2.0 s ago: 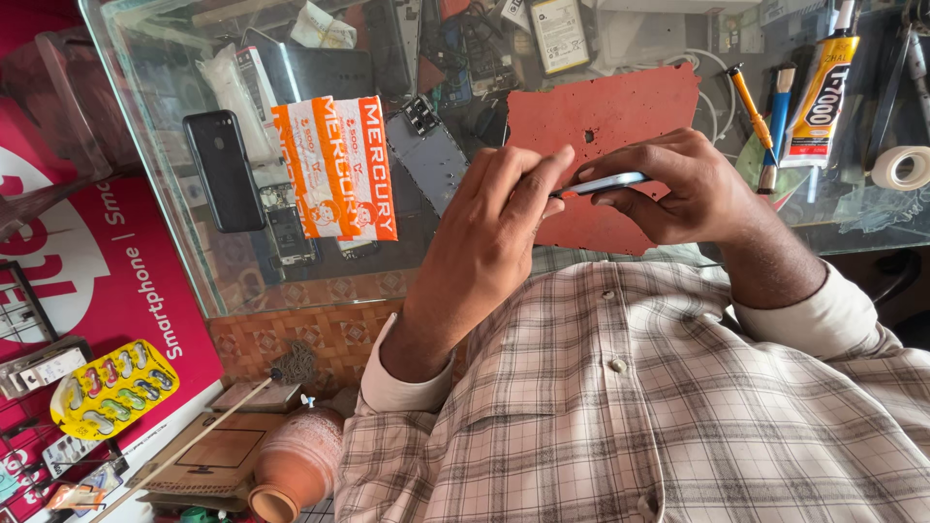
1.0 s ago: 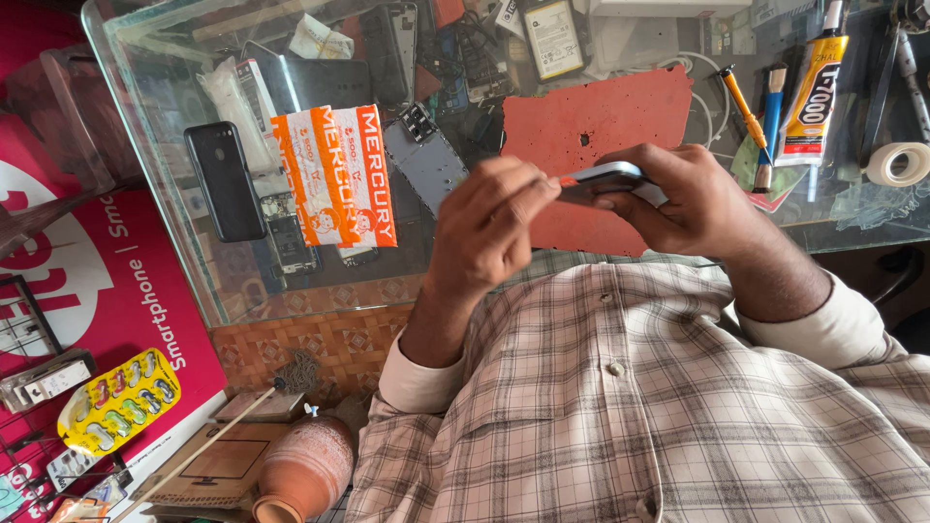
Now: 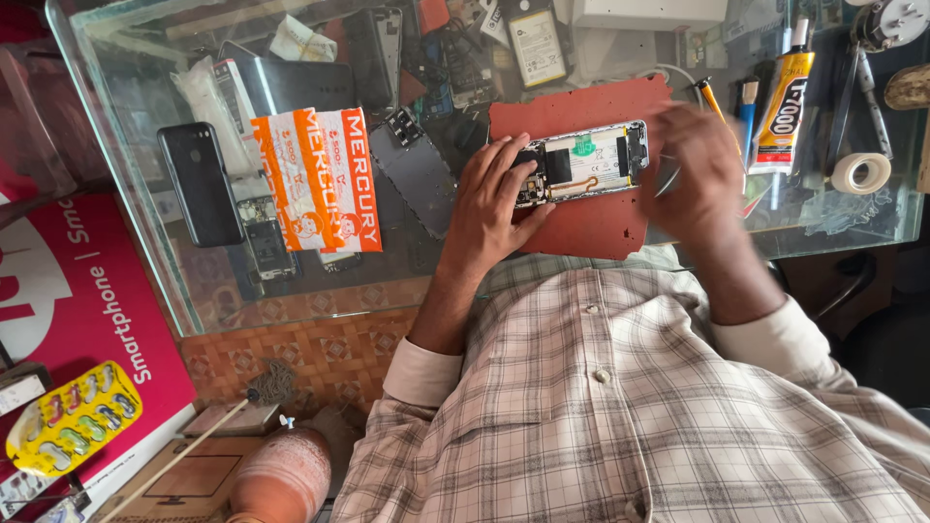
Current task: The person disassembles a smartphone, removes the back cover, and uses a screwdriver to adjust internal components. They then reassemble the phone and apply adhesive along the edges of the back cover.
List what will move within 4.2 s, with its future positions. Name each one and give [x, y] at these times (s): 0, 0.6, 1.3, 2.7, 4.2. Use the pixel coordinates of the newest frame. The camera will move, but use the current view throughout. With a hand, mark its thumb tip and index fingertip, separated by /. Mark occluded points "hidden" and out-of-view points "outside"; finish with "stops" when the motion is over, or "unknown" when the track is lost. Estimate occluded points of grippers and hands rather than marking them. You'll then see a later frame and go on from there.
orange precision screwdriver: [713, 106] [709, 121] [642, 183] [576, 227] [557, 192]
left hand: [555, 202]/[531, 162] [421, 193]/[416, 183] [445, 205]/[434, 200] [562, 226]/[543, 216] [516, 210]/[527, 189]
right hand: [655, 153]/[655, 131] [715, 126]/[727, 119] [642, 192]/[700, 147] [587, 239]/[596, 244] [568, 197]/[579, 182]

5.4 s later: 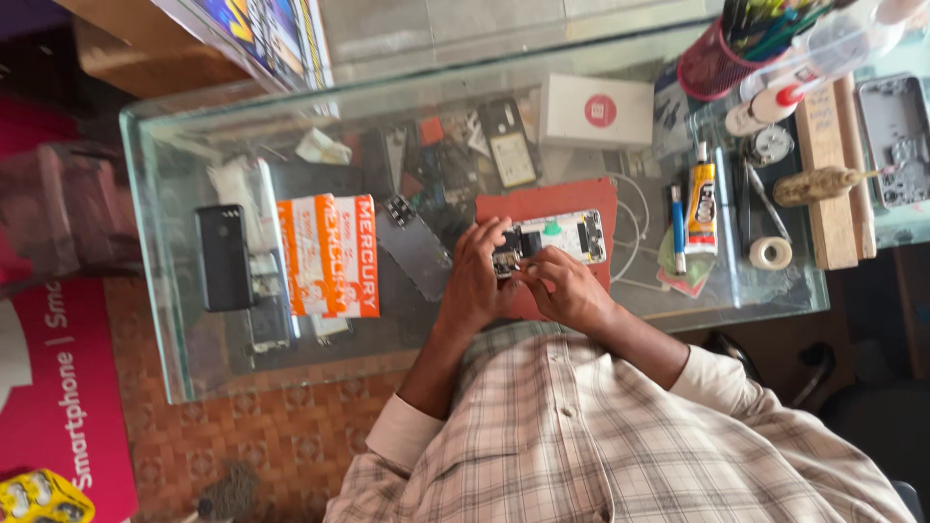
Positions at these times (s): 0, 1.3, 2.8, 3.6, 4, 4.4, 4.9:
orange precision screwdriver: [529, 275] [535, 267] [564, 298] [540, 282] [524, 252] stops
left hand: [525, 268]/[500, 231] [421, 251]/[420, 244] [522, 297]/[498, 287] [518, 280]/[496, 269] [493, 273]/[499, 244] [494, 274]/[500, 252] [410, 275]/[407, 256]
right hand: [517, 277]/[525, 265] [525, 276]/[541, 263] [549, 303]/[594, 296] [538, 282]/[549, 277] [535, 257]/[542, 241] [528, 261]/[535, 244] [517, 266]/[530, 242]

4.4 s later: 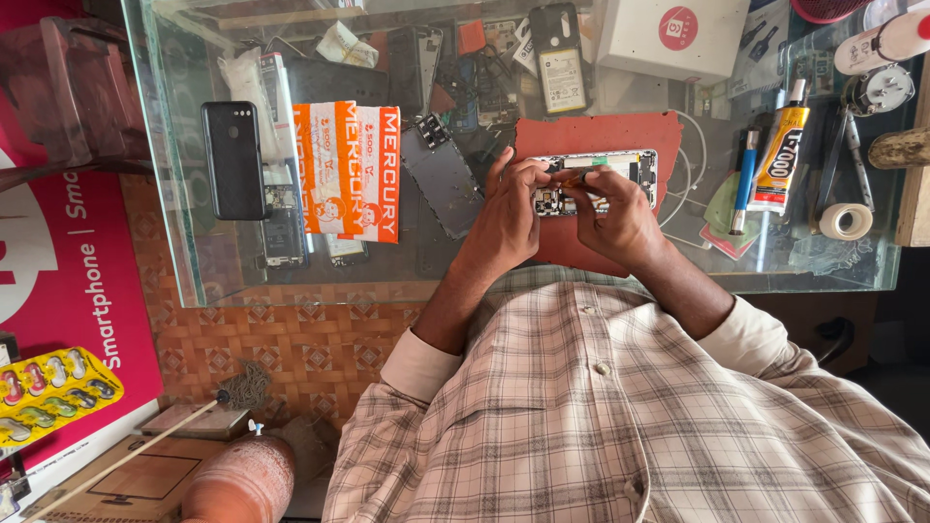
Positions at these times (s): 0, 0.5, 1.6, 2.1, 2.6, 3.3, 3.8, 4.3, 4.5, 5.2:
orange precision screwdriver: [570, 180] [571, 179] [571, 179] [615, 179] [601, 219] [578, 206] [575, 149] stops
left hand: [529, 200]/[542, 175] [438, 188]/[437, 166] [467, 191]/[461, 192] [490, 188]/[476, 178] [539, 222]/[507, 204] [543, 205]/[518, 189] [536, 179]/[538, 145] [537, 181]/[538, 148] [537, 180]/[537, 149] [468, 183]/[462, 161]
right hand: [570, 191]/[584, 172] [559, 194]/[581, 166] [563, 187]/[584, 171] [596, 188]/[650, 172] [582, 228]/[645, 218] [571, 209]/[600, 199] [581, 161]/[598, 142] [581, 160]/[598, 144] [567, 160]/[583, 151] [550, 164]/[579, 152]

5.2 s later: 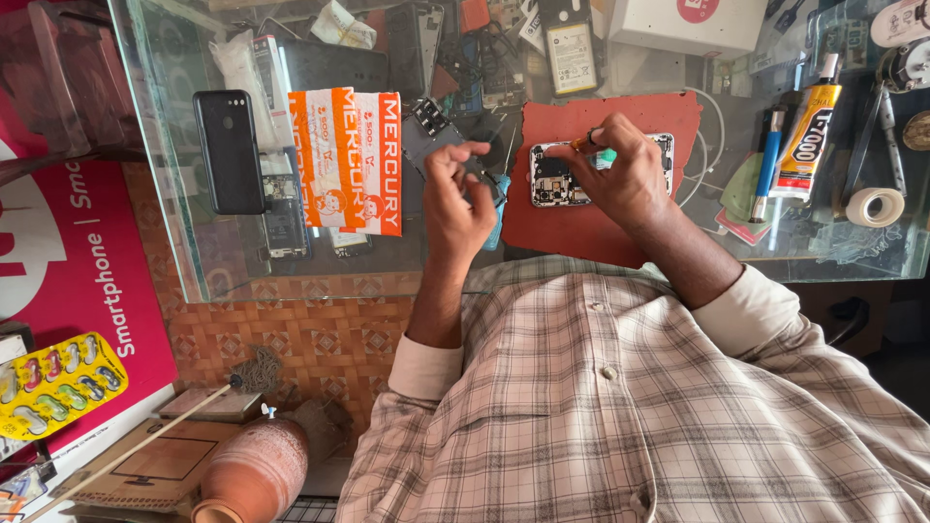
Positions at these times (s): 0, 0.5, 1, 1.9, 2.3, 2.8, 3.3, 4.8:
orange precision screwdriver: [581, 142] [586, 139] [628, 120] [721, 150] [779, 164] [712, 237] [697, 244] [685, 189]
left hand: [472, 175]/[464, 153] [445, 186]/[448, 170] [462, 179]/[463, 168] [475, 184]/[465, 183] [467, 190]/[458, 187] [615, 233]/[589, 206] [629, 236]/[606, 207] [648, 202]/[650, 173]
right hand: [557, 153]/[588, 141] [559, 145]/[601, 115] [598, 131]/[663, 108] [689, 150]/[782, 142] [739, 162]/[834, 140] [683, 237]/[766, 245] [669, 239]/[737, 258] [672, 202]/[715, 189]

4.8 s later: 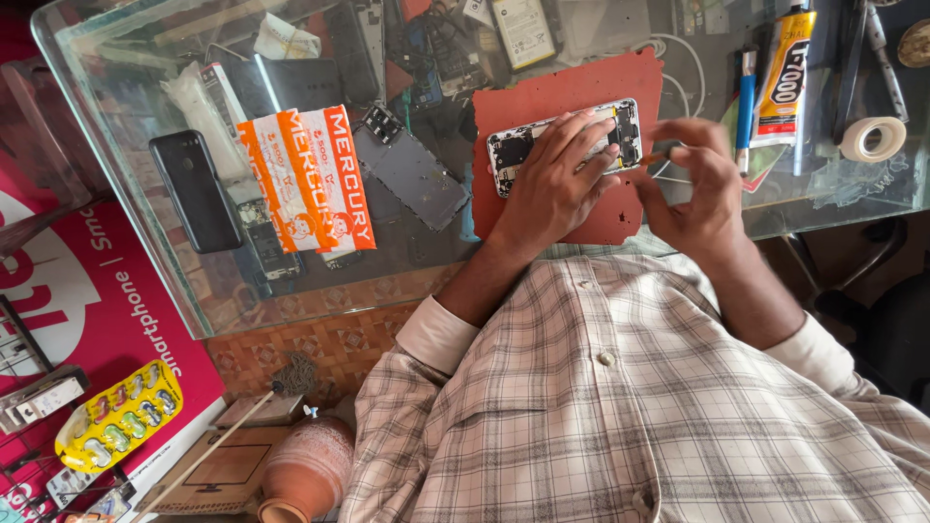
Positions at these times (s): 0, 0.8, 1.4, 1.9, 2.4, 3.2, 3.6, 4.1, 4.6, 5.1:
orange precision screwdriver: [652, 158] [652, 166] [660, 161] [680, 147] [685, 152] [609, 243] [605, 251] [617, 240] [625, 219] [648, 94]
left hand: [617, 176]/[614, 146] [614, 169]/[611, 148] [611, 180]/[609, 148] [418, 178]/[412, 167] [422, 179]/[413, 179] [556, 234]/[516, 220] [559, 232]/[519, 222] [570, 223]/[529, 214] [582, 209]/[546, 199] [594, 128]/[594, 82]
right hand: [644, 172]/[682, 156] [633, 179]/[672, 165] [640, 172]/[690, 166] [657, 159]/[719, 149] [662, 157]/[730, 149] [592, 243]/[673, 238] [584, 251]/[643, 252] [600, 238]/[654, 237] [617, 218]/[663, 219] [646, 105]/[683, 84]

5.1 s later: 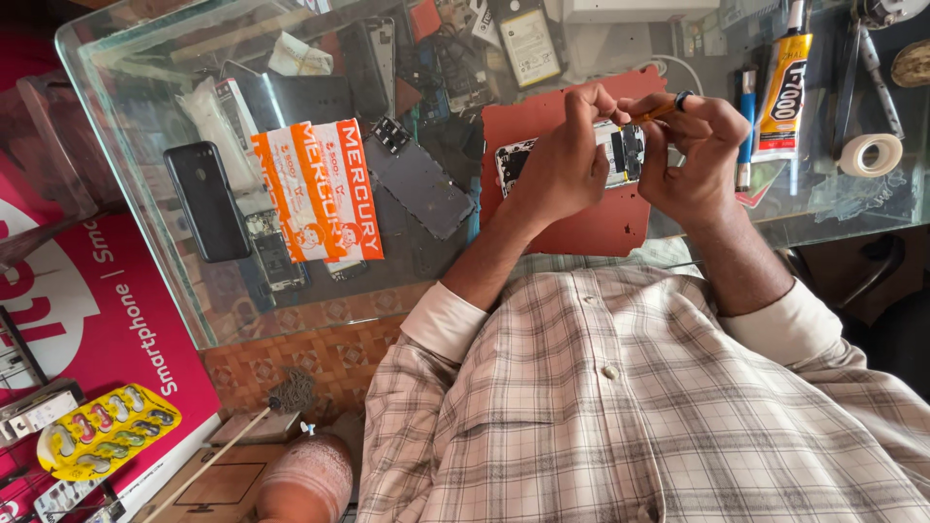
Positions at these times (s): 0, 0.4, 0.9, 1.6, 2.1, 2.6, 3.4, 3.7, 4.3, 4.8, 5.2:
orange precision screwdriver: [654, 112] [654, 104] [649, 105] [673, 103] [667, 103] [673, 103] [671, 103] [670, 105] [597, 251] [585, 260] [556, 246]
left hand: [600, 144]/[601, 99] [621, 145]/[609, 100] [552, 152]/[549, 119] [432, 190]/[428, 181] [433, 188]/[428, 185] [434, 188]/[430, 183] [455, 192]/[445, 191] [441, 200]/[430, 199] [544, 249]/[500, 240] [547, 251]/[507, 241] [534, 239]/[496, 236]
right hand: [652, 123]/[689, 104] [655, 116]/[691, 100] [638, 119]/[677, 94] [645, 110]/[703, 86] [648, 117]/[697, 92] [650, 114]/[702, 91] [653, 116]/[701, 103] [654, 114]/[698, 103] [579, 255]/[630, 242] [567, 260]/[623, 261] [557, 241]/[575, 252]

